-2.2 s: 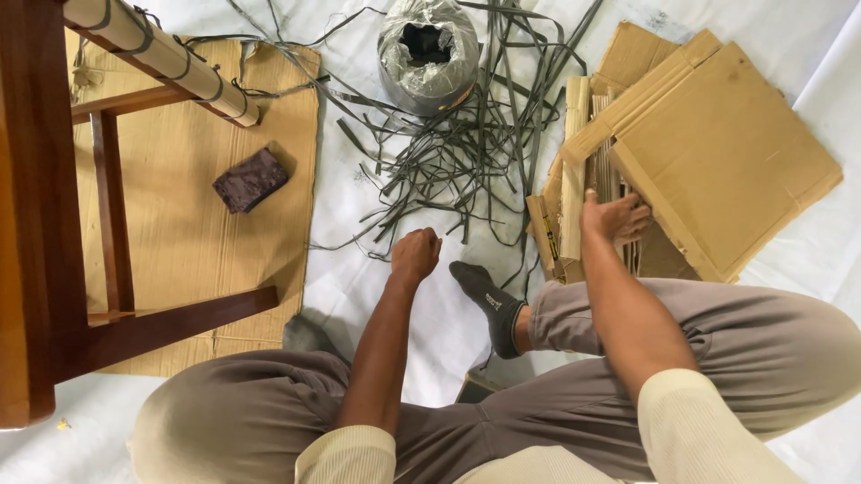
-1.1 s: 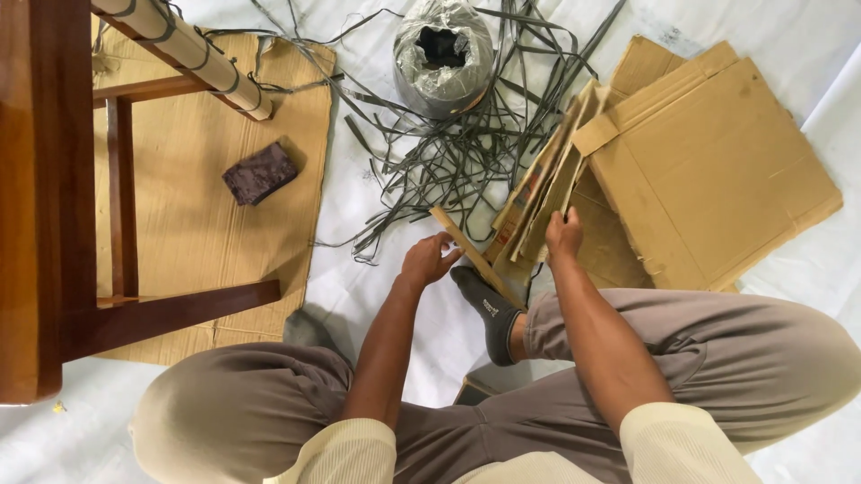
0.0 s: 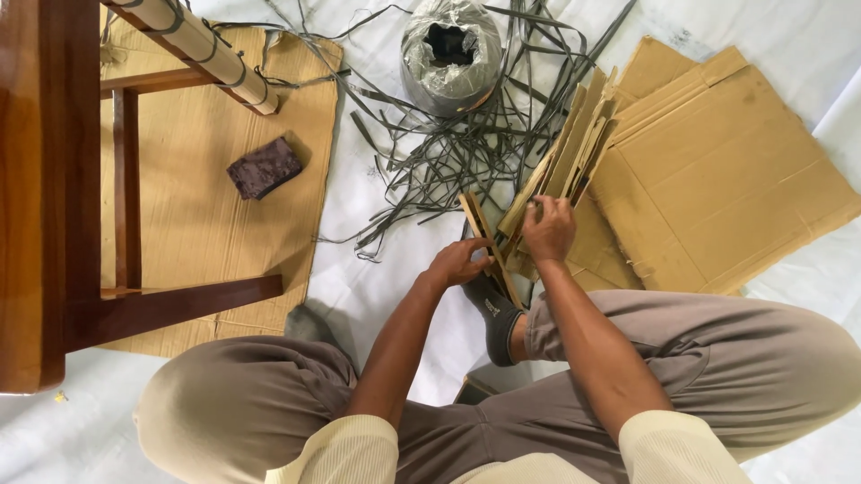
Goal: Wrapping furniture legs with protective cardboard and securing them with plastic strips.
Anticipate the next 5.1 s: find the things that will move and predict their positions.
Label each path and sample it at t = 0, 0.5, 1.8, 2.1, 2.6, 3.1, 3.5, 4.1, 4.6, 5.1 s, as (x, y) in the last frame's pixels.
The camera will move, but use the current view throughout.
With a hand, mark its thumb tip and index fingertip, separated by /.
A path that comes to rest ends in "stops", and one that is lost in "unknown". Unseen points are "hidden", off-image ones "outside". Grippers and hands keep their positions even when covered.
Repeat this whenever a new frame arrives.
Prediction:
curved cardboard wrap: hidden (567, 164) (363, 167) (293, 230) (190, 316) (175, 318) (185, 314) (188, 304) stops
bundle of cardboard strips: (568, 161) (559, 174) (511, 183) stops
short folded cardboard piece: (490, 249) (488, 248) (473, 232) stops
left hand: (490, 260)/(492, 242) (488, 261)/(489, 244) (356, 234)/(344, 211) (288, 292)/(276, 273) (188, 355)/(174, 347) (176, 345)/(139, 336) (194, 328)/(152, 330) (225, 329)/(178, 345) (291, 326)/(294, 335) (328, 308)/(328, 314)
right hand: (531, 205)/(537, 200) (544, 214)/(546, 218) (391, 203)/(372, 207) (324, 243)/(308, 244) (237, 322)/(233, 307) (205, 336)/(177, 295) (204, 329)/(186, 295) (224, 328)/(213, 290) (332, 277)/(330, 268) (375, 288)/(368, 283)

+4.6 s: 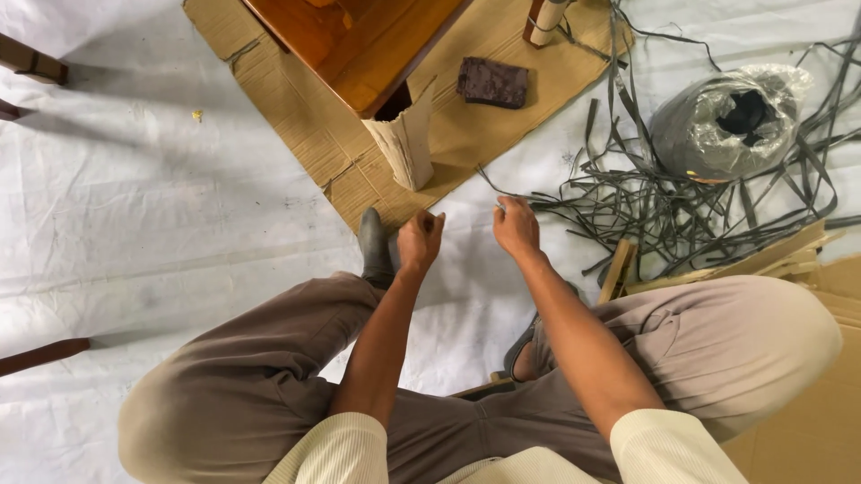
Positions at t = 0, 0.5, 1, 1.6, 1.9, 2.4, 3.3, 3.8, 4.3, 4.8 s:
black plastic tie strip: hidden (512, 226) (518, 223) (492, 227) (483, 222) (492, 228) (485, 203) (472, 202) (458, 201) (470, 193)
left hand: (444, 216)/(435, 224) (479, 228)/(470, 231) (481, 232)/(474, 234) (488, 225)/(479, 231) (470, 212)/(475, 222) (482, 226)/(483, 235) (480, 202)/(483, 206) (435, 182)/(442, 193) (452, 188)/(456, 192) (462, 186)/(454, 186)
right hand: (497, 207)/(500, 198) (517, 244)/(515, 235) (516, 239)/(525, 220) (490, 236)/(492, 231) (488, 226)/(489, 228) (509, 205)/(506, 210) (493, 203)/(489, 212) (503, 210)/(502, 221) (544, 187)/(538, 198) (477, 197)/(474, 206)

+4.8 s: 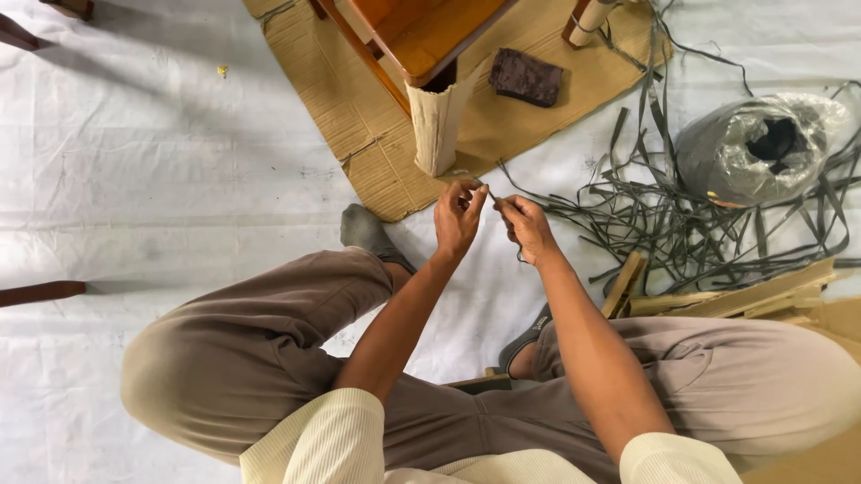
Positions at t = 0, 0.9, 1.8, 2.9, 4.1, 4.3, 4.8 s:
curved cardboard wrap: (436, 126) (430, 103) (412, 95) (421, 113) (413, 131) (414, 132) (420, 130)
black plastic tie strip: (492, 196) hidden (408, 96) (435, 95) (407, 99) (409, 96) (411, 92)
left hand: (486, 188)/(477, 188) (447, 101)/(387, 44) (441, 98)/(371, 63) (460, 85)/(423, 41) (381, 64)/(399, 41) (380, 59)/(393, 53) (399, 90)/(401, 82)
right hand: (499, 201)/(495, 209) (509, 76)/(512, 86) (405, 93)/(422, 51) (485, 44)/(478, 49) (406, 96)/(414, 67) (405, 97)/(417, 77) (415, 95)/(427, 73)

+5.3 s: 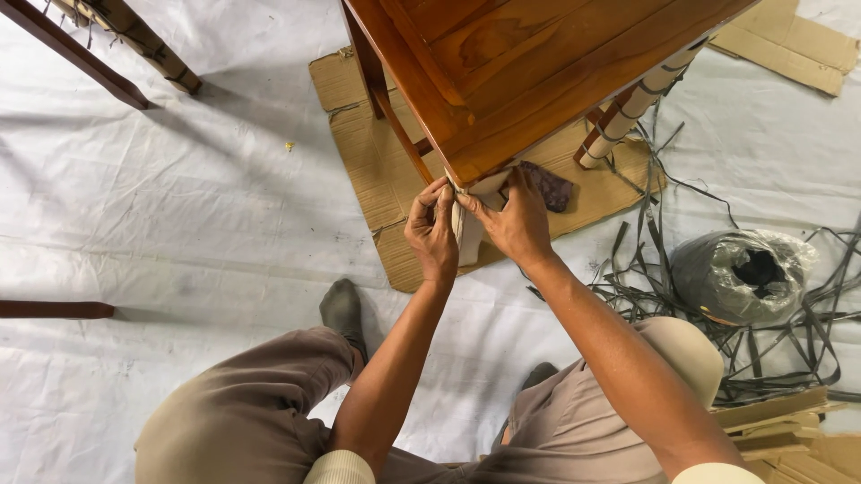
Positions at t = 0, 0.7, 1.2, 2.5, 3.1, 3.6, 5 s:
black plastic tie strip: (456, 191) (466, 193) (465, 194) (469, 200) (466, 198) (468, 201) (463, 210)
left hand: (445, 192)/(449, 191) (456, 199)/(457, 203) (463, 203)/(463, 206) (483, 227)/(477, 219) (443, 203)/(460, 203) (474, 215)/(477, 211) (459, 211)/(452, 210)
right hand: (461, 198)/(494, 170) (481, 198)/(500, 188) (492, 192)/(488, 195) (476, 198)/(474, 207) (473, 199)/(473, 209) (473, 200)/(472, 211) (468, 219)/(470, 212)

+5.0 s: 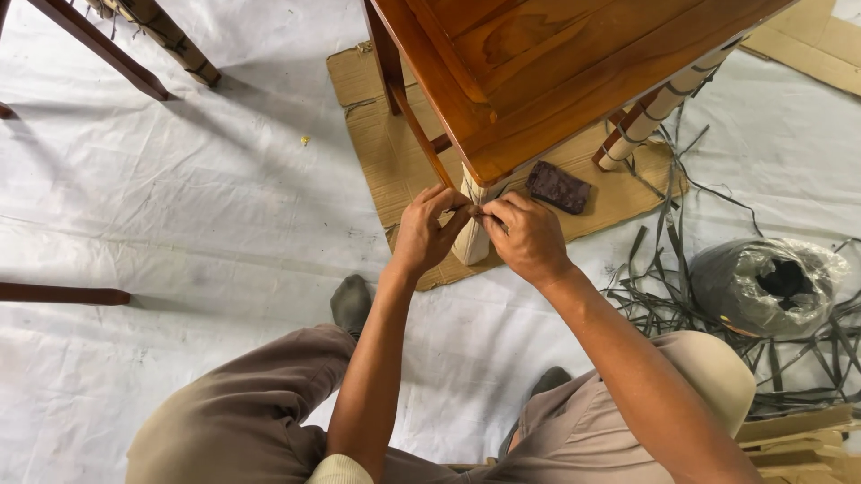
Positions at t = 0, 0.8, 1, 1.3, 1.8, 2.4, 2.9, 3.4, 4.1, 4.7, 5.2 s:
right hand: (483, 218)/(485, 210) (480, 207)/(485, 208) (484, 205)/(491, 204) (484, 209)/(488, 205) (487, 219)/(485, 211) (505, 202)/(515, 202) (498, 218)/(494, 208) (486, 210)/(477, 204) (481, 208)/(480, 201) stops

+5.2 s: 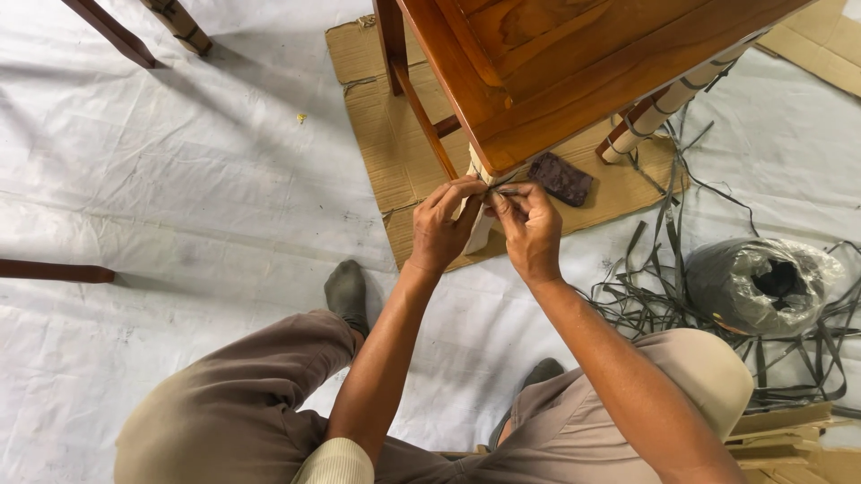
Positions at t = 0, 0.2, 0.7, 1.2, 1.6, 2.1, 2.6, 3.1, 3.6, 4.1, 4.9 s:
black plastic tie strip: (490, 187) (489, 186) (488, 186) (490, 186) (490, 185) (488, 186) (487, 186) (489, 187) (487, 188) (486, 189) (457, 186)
left hand: (480, 193)/(480, 185) (482, 194)/(482, 187) (480, 193)/(480, 186) (479, 195)/(482, 184) (478, 194)/(481, 183) (482, 197)/(481, 185) (479, 197)/(479, 186) (474, 188)/(474, 178) (474, 184)/(472, 174) (476, 210)/(470, 210) (503, 298)/(498, 299)
right hand: (496, 196)/(496, 189) (500, 193)/(505, 192) (494, 196)/(493, 188) (493, 200)/(494, 191) (493, 200)/(495, 191) (492, 199)/(492, 192) (491, 198)/(492, 193) (498, 200)/(504, 197) (497, 212)/(501, 211) (490, 226)/(494, 224) (572, 305)/(579, 296)

